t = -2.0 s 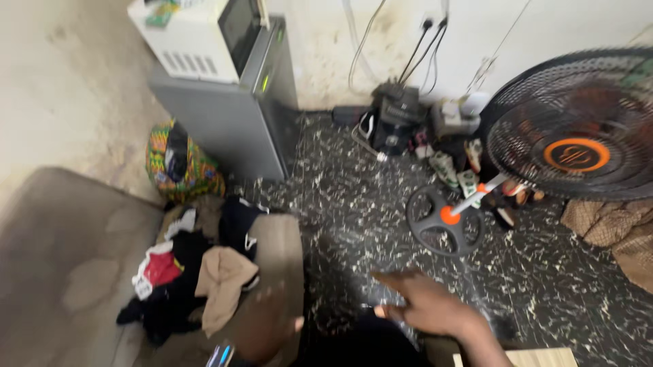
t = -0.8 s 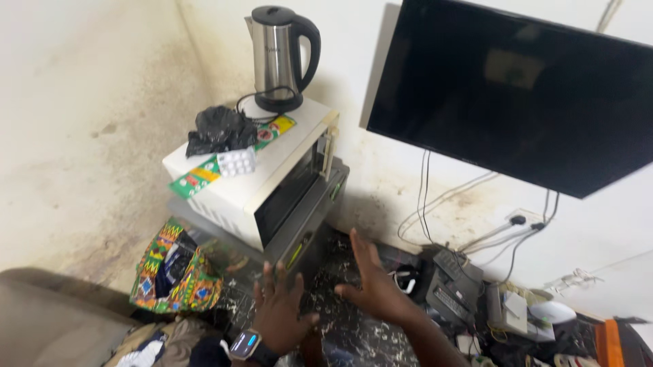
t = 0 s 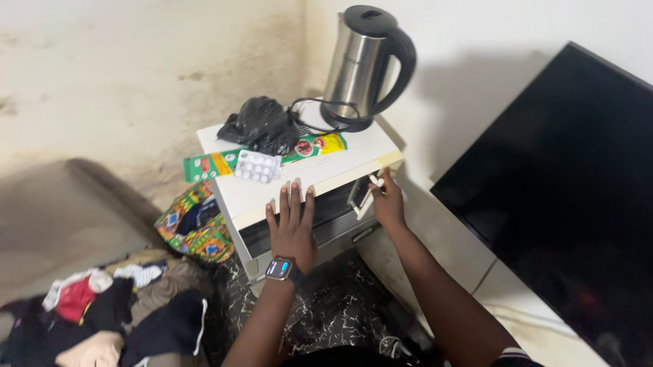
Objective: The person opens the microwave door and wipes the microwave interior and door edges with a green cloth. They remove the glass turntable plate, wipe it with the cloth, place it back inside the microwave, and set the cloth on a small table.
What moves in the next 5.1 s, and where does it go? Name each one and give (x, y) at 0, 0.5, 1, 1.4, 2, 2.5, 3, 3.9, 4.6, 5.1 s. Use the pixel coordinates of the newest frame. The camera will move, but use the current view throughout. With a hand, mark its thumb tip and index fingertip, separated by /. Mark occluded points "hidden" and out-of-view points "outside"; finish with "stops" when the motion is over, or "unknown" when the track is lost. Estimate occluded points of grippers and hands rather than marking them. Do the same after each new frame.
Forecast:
white microwave door with dark window: (314, 207) (314, 212) (319, 249) (286, 288) (266, 305) (282, 293) (295, 282) (337, 235) stops
left hand: (306, 234)/(308, 189) (309, 235)/(308, 190) (332, 252)/(307, 223) (329, 304)/(274, 272) (297, 330)/(257, 297) (322, 313)/(272, 289) (374, 355)/(310, 321) outside outside outside
right hand: (370, 188)/(386, 167) (367, 189)/(377, 175) (396, 271)/(390, 254) (381, 298)/(371, 280) (345, 301)/(339, 275) (339, 246)/(347, 224) (383, 323)/(364, 294) (278, 360)/(267, 317) outside unknown

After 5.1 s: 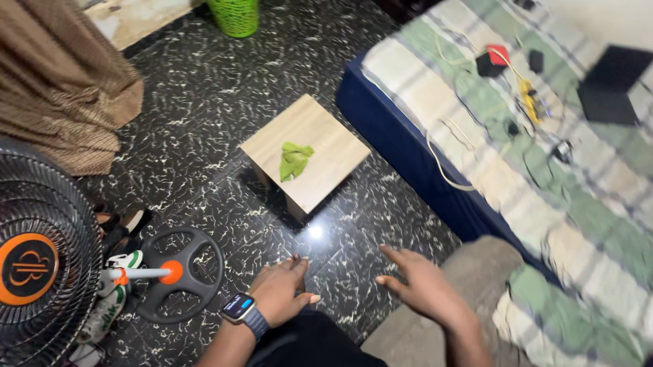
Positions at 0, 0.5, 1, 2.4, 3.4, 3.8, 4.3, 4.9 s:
green cloth: (295, 160) (295, 160) (295, 160) (236, 351) outside outside outside outside
left hand: (314, 298)/(303, 257) (300, 188)/(287, 166) (301, 157)/(291, 149) outside outside outside unknown
right hand: (378, 280)/(381, 244) (326, 177)/(323, 168) (319, 154)/(316, 153) outside outside outside unknown

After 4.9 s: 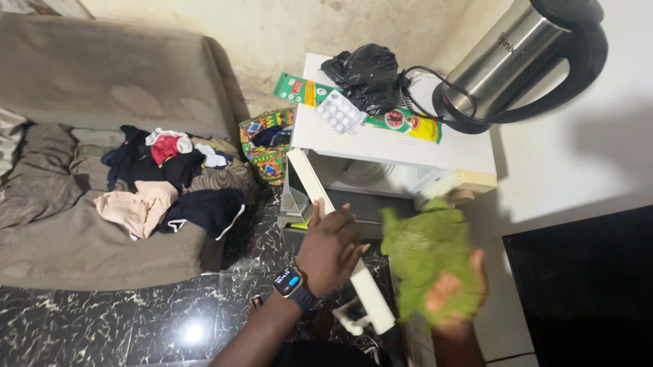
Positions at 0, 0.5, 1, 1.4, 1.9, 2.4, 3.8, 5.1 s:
white microwave door with dark window: (335, 240) (295, 247) (289, 248) (293, 249) (294, 249) (285, 248) (272, 260) (272, 246)
green cloth: (431, 257) (399, 191) (390, 192) (376, 195) (315, 184) (312, 253) (280, 229) (313, 246)
left hand: (360, 250)/(358, 239) (320, 260)/(322, 220) (316, 264)/(317, 225) (322, 257)/(317, 206) (309, 228)/(288, 183) (291, 229)/(279, 195) (267, 310)/(237, 259) (280, 299)/(246, 259)
right hand: (473, 244)/(450, 225) (391, 189)/(392, 182) (383, 203)/(385, 188) (401, 179)/(387, 168) (328, 188)/(311, 178) (304, 273)/(294, 263) (281, 236)/(282, 220) (331, 251)/(320, 226)

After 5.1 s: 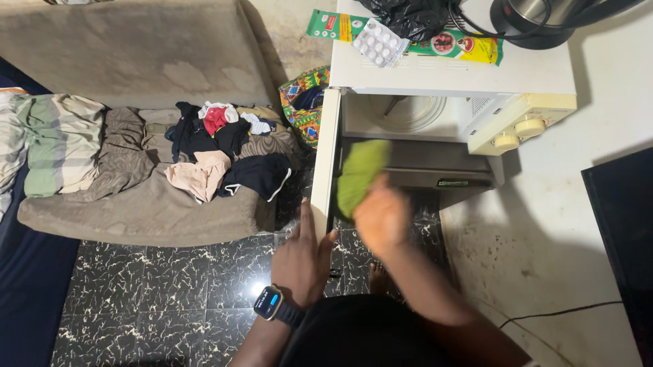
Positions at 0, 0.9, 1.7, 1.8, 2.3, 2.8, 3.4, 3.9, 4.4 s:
white microwave door with dark window: (321, 192) (321, 184) (317, 187) (316, 187) (315, 186) (315, 182) (312, 181) (310, 187) (310, 192)
green cloth: (361, 175) (343, 134) (339, 209) (335, 244) (343, 162) (334, 250) (327, 274) (351, 264) (332, 288)
left hand: (333, 232)/(299, 197) (327, 233)/(299, 194) (322, 228)/(296, 197) (320, 227)/(294, 196) (319, 228)/(295, 196) (315, 225)/(291, 194) (313, 226)/(291, 194) (316, 236)/(290, 193) (314, 242)/(301, 214)
right hand: (379, 187)/(367, 165) (342, 137)/(346, 123) (336, 201)/(334, 187) (335, 228)/(331, 213) (346, 150)/(339, 148) (334, 227)/(328, 220) (325, 259)/(324, 247) (345, 253)/(343, 244) (331, 271)/(330, 256)

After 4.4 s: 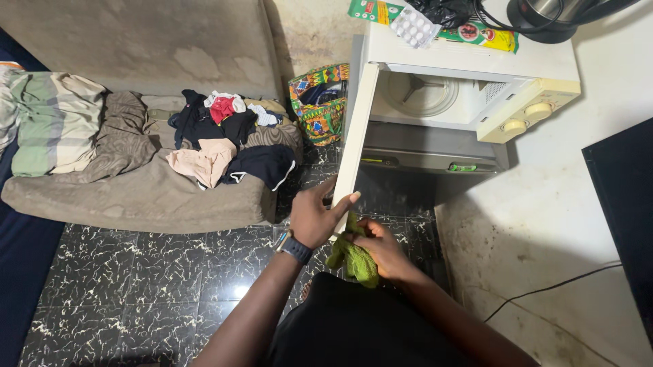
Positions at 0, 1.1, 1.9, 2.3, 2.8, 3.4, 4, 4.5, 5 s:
white microwave door with dark window: (353, 151) (366, 149) (378, 157) (378, 153) (381, 155) (383, 153) (379, 152) (370, 155) (362, 153)
green cloth: (354, 257) (367, 251) (368, 263) (384, 278) (361, 260) (360, 256) (372, 254) (380, 253) (364, 154)
left hand: (356, 196)/(340, 174) (357, 214)/(351, 214) (386, 221)/(373, 229) (389, 222)/(375, 228) (393, 220)/(379, 229) (394, 220)/(381, 229) (390, 221)/(378, 228) (372, 221)/(363, 228) (372, 242)/(353, 198)
right hand: (353, 241)/(351, 228) (367, 256)/(372, 248) (383, 255)/(392, 247) (396, 264)/(396, 257) (374, 253)/(376, 241) (384, 250)/(387, 246) (390, 244)/(388, 245) (394, 247)/(393, 241) (364, 179)/(359, 150)

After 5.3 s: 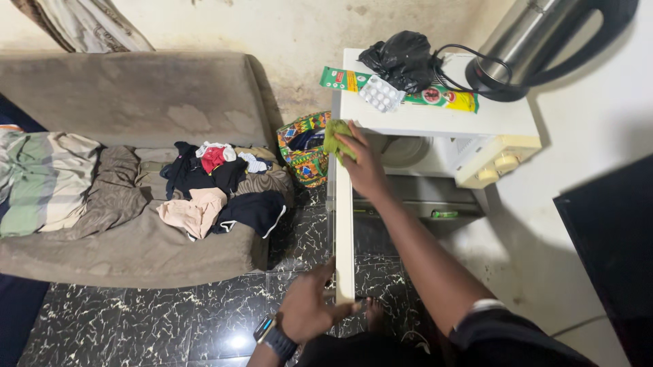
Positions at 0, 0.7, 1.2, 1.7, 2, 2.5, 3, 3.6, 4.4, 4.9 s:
white microwave door with dark window: (343, 209) (348, 202) (344, 206) (336, 216) (335, 217) (336, 218) (339, 219) (344, 220) (345, 218) (310, 233)
green cloth: (339, 140) (495, 126) (461, 160) (429, 176) (389, 171) (407, 173) (445, 136) (396, 144) (373, 150) (243, 308)
left hand: (356, 309)/(341, 259) (359, 232)/(347, 177) (362, 232)/(347, 177) (361, 229)/(345, 176) (361, 229)/(343, 178) (355, 217)/(348, 177) (348, 213)/(341, 178) (351, 212)/(342, 179) (348, 219)/(335, 180) unknown
right hand: (343, 159)/(337, 136) (485, 157)/(493, 124) (443, 179)/(453, 162) (425, 176)/(434, 170) (379, 170)/(383, 162) (429, 173)/(416, 165) (439, 133)/(460, 128) (393, 150)/(404, 133) (373, 148)/(383, 129) (271, 300)/(226, 298)

